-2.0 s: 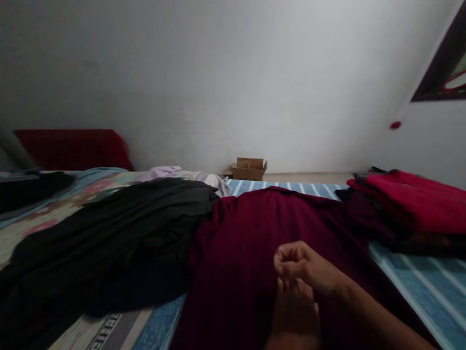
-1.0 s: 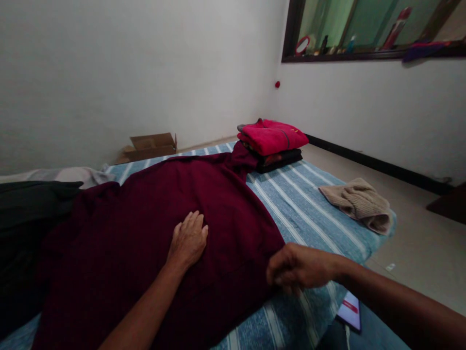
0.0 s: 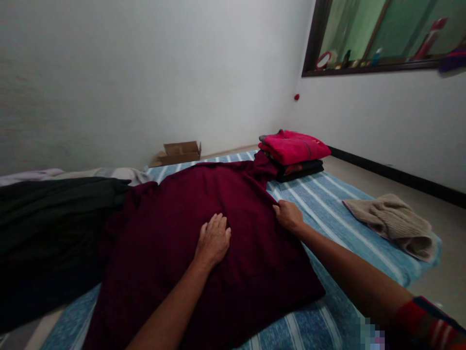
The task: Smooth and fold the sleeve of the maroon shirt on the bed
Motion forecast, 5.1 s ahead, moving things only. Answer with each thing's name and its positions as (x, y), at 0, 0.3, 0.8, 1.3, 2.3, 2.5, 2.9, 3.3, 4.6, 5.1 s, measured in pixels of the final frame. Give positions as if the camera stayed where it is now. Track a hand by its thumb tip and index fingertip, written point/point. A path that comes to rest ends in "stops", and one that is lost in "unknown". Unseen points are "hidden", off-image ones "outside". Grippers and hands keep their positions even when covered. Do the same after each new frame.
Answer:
maroon shirt: (205, 233) (209, 236) (209, 237) (211, 237) (217, 237) (218, 238) (220, 239) (221, 241) (215, 237) (203, 234)
left hand: (227, 229)/(226, 218) (227, 231)/(225, 220) (235, 233)/(228, 221) (238, 236)/(236, 224) (253, 248)/(245, 229) (250, 252)/(244, 233) (249, 258)/(244, 239) (245, 262)/(240, 244) (90, 308)/(100, 310) (112, 255)/(104, 274)
right hand: (275, 205)/(278, 208) (283, 209)/(286, 212) (280, 217)/(286, 222) (286, 225)/(290, 227) (273, 313)/(263, 308) (271, 314)/(254, 305) (272, 325)/(260, 324) (275, 349)/(264, 341) outside/(182, 299) (254, 195)/(253, 202)

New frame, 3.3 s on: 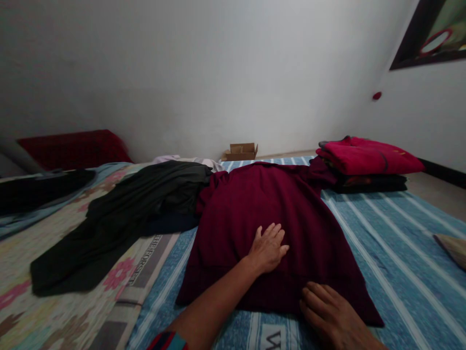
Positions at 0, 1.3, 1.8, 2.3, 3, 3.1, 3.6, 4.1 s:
maroon shirt: (269, 224) (260, 218) (255, 210) (257, 207) (258, 200) stops
left hand: (289, 246)/(286, 232) (195, 232)/(198, 236) (204, 207)/(200, 217) (241, 196)/(240, 195) (282, 193)/(281, 188) (282, 193)/(282, 188) (282, 194)/(282, 189) (290, 199)/(287, 190)
right hand: (310, 317)/(299, 311) (244, 290)/(240, 251) (307, 193)/(304, 199) (310, 188)/(314, 192) (323, 188)/(322, 191) (317, 184)/(321, 189) (321, 186)/(321, 188) (324, 188)/(320, 188)

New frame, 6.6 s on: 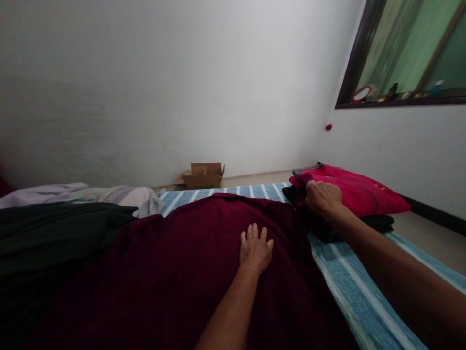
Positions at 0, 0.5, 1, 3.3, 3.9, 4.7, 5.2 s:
maroon shirt: hidden (214, 266) (214, 264) (214, 259) (215, 254) (219, 252) (219, 254)
left hand: (272, 241)/(265, 228) (272, 240)/(265, 228) (272, 240)/(265, 228) (271, 239)/(264, 227) (294, 234)/(291, 237) (323, 259)/(322, 244) (322, 240)/(320, 244)

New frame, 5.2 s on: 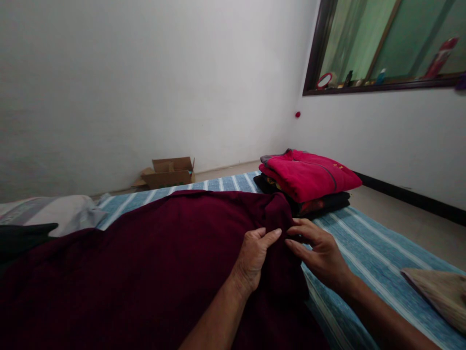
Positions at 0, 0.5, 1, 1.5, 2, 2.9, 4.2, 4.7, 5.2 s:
maroon shirt: (173, 268) (173, 269) (173, 270) (173, 272) (174, 269) (175, 270) (169, 283) (169, 287) (170, 290)
left hand: (284, 232)/(283, 236) (279, 231)/(276, 242) (283, 232)/(282, 240) (273, 232)/(271, 236) (268, 231)/(272, 232) (268, 227)/(266, 219) (265, 246)/(260, 230) (269, 249)/(262, 231) (277, 253)/(264, 231)
right hand: (289, 241)/(285, 237) (293, 236)/(292, 243) (291, 241)/(288, 247) (311, 227)/(309, 232) unknown

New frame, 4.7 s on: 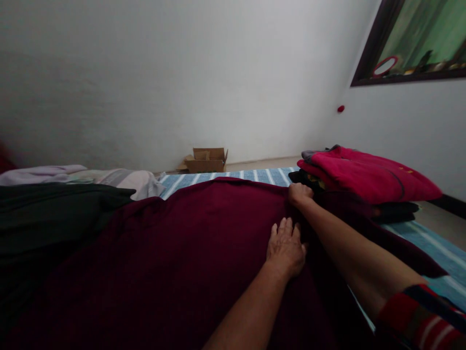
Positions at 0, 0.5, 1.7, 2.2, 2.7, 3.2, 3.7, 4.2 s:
maroon shirt: (212, 255) (210, 258) outside outside outside outside outside outside
left hand: (309, 243)/(299, 223) (318, 249)/(302, 225) (326, 310)/(312, 274) (329, 317)/(313, 276) (353, 349)/(322, 292) unknown

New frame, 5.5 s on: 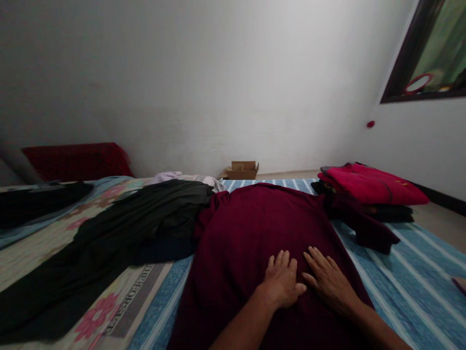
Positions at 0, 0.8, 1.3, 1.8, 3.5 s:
left hand: (307, 288)/(297, 260) (269, 288)/(266, 266) (243, 290)/(246, 271) (201, 303)/(191, 288) (186, 310)/(183, 319)
right hand: (303, 277)/(303, 256) (293, 276)/(296, 254) (273, 270)/(276, 249) (256, 276)/(257, 256) outside

